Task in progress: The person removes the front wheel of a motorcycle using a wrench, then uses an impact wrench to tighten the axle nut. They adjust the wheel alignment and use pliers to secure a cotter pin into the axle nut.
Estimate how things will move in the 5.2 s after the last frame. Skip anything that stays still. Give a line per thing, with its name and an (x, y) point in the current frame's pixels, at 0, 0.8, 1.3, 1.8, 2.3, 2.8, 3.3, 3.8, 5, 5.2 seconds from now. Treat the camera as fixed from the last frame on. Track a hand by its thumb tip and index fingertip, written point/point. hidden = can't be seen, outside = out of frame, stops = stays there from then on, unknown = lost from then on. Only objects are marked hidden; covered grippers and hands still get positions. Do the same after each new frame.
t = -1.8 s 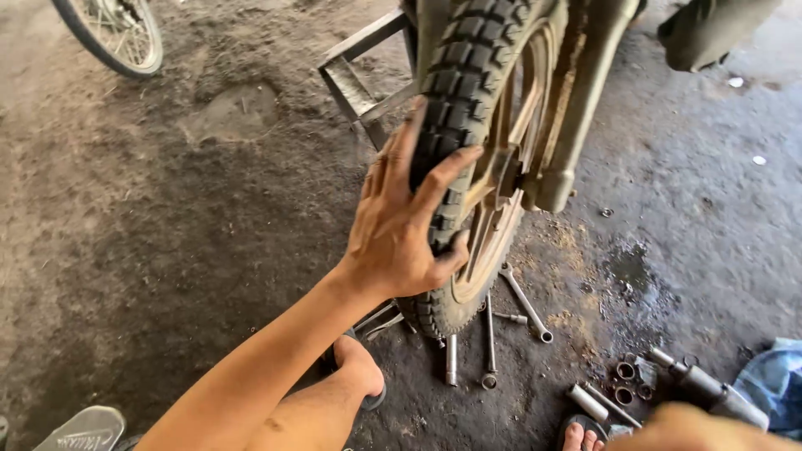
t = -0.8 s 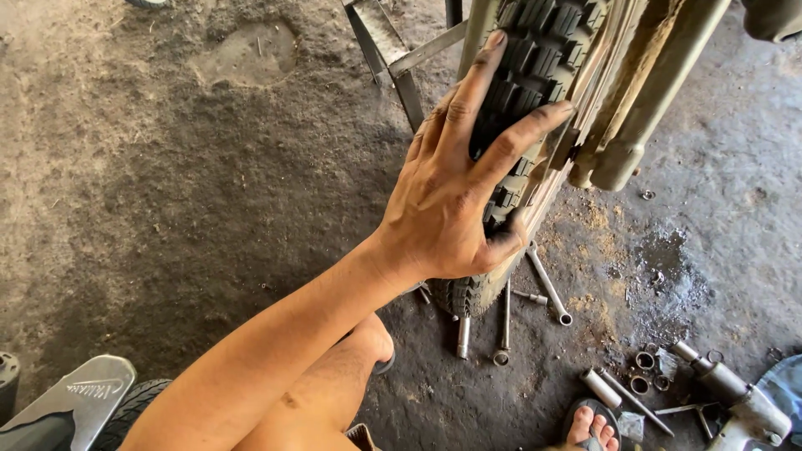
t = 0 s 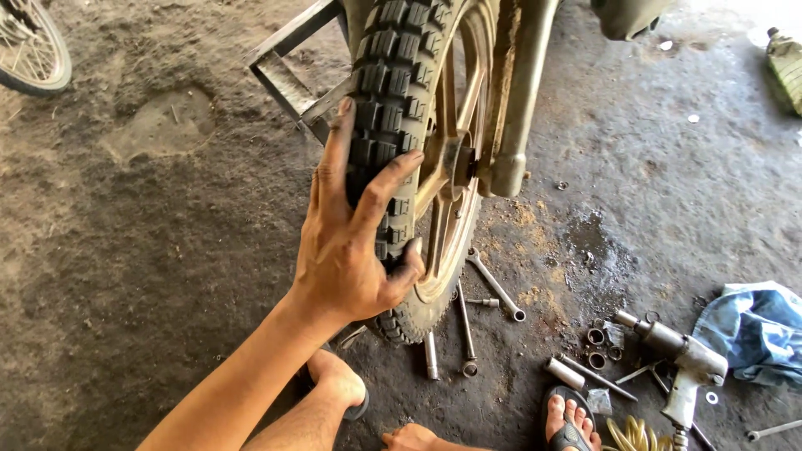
motorcycle front wheel with knobby tire and gold spokes: (426, 160) (445, 164) (493, 162) (513, 140) (529, 131) (524, 130) (517, 132) (510, 137) (516, 126) (517, 123)
small black round hub spacer: hidden hidden (485, 232) (451, 241) (451, 244) (455, 240) (444, 239) (435, 239) hidden hidden
left hand: (418, 235)/(409, 154) (419, 241)/(410, 158) (433, 180)/(416, 113) (448, 197)/(380, 104) (458, 165)/(412, 65) (452, 159)/(413, 64) (449, 162)/(409, 68) (448, 162)/(413, 69) (458, 159)/(421, 59) (459, 156)/(421, 60)
right hand: (390, 449)/(390, 445) (419, 369)/(428, 365) (473, 233)/(477, 230) (439, 250)/(454, 249) (435, 257)/(449, 256) (440, 252)/(451, 252) (434, 252)/(449, 250) (426, 253)/(440, 250) (433, 253)/(448, 254) (439, 252)/(443, 254)

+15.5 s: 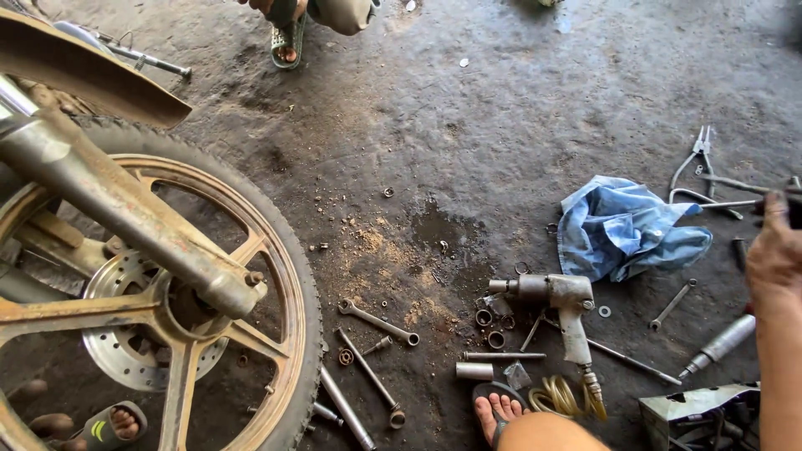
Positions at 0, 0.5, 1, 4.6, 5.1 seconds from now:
dark metal pliers with curved handles: (767, 195) (467, 280) (390, 248) (273, 319) (269, 321)
right hand: (590, 366)/(606, 348) (472, 265)/(468, 277) (436, 221)/(415, 257) (272, 345)/(271, 342) (266, 351)/(263, 342)

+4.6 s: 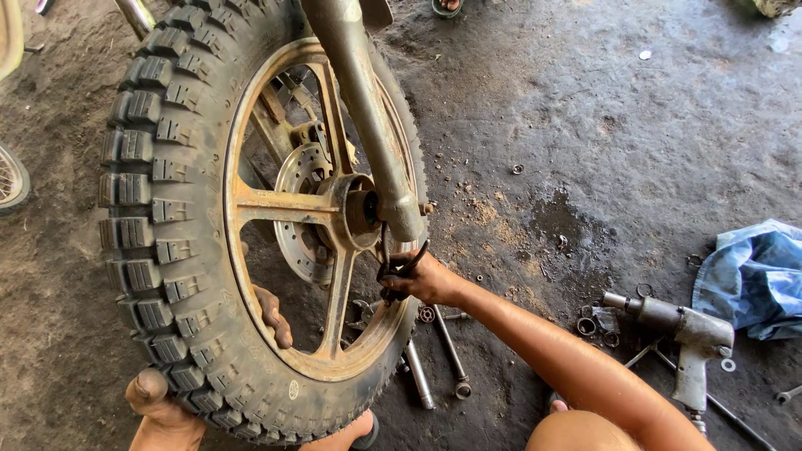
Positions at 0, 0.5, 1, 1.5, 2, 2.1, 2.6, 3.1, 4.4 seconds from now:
right hand: (383, 283)/(380, 280) (380, 286)/(376, 277) (380, 290)/(377, 279) (384, 289)/(378, 273) (384, 288)/(368, 272) stops

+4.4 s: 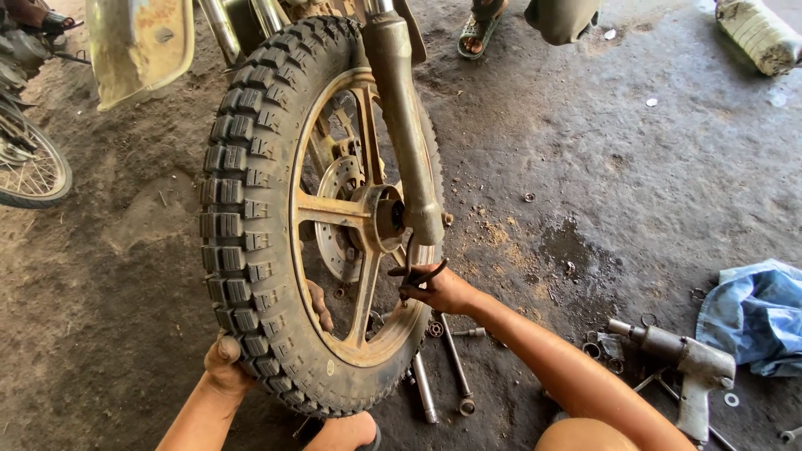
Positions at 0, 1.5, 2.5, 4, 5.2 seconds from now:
dark metal pliers with curved handles: (412, 269) (409, 272) (395, 280) (400, 271) (405, 266)
left hand: (233, 344)/(308, 280) (235, 350)/(307, 277) (240, 355)/(302, 259) stops
right hand: (402, 294)/(389, 275) (399, 294)/(387, 275) (394, 292)/(400, 287) (396, 290)/(407, 283) (400, 286)/(391, 279)

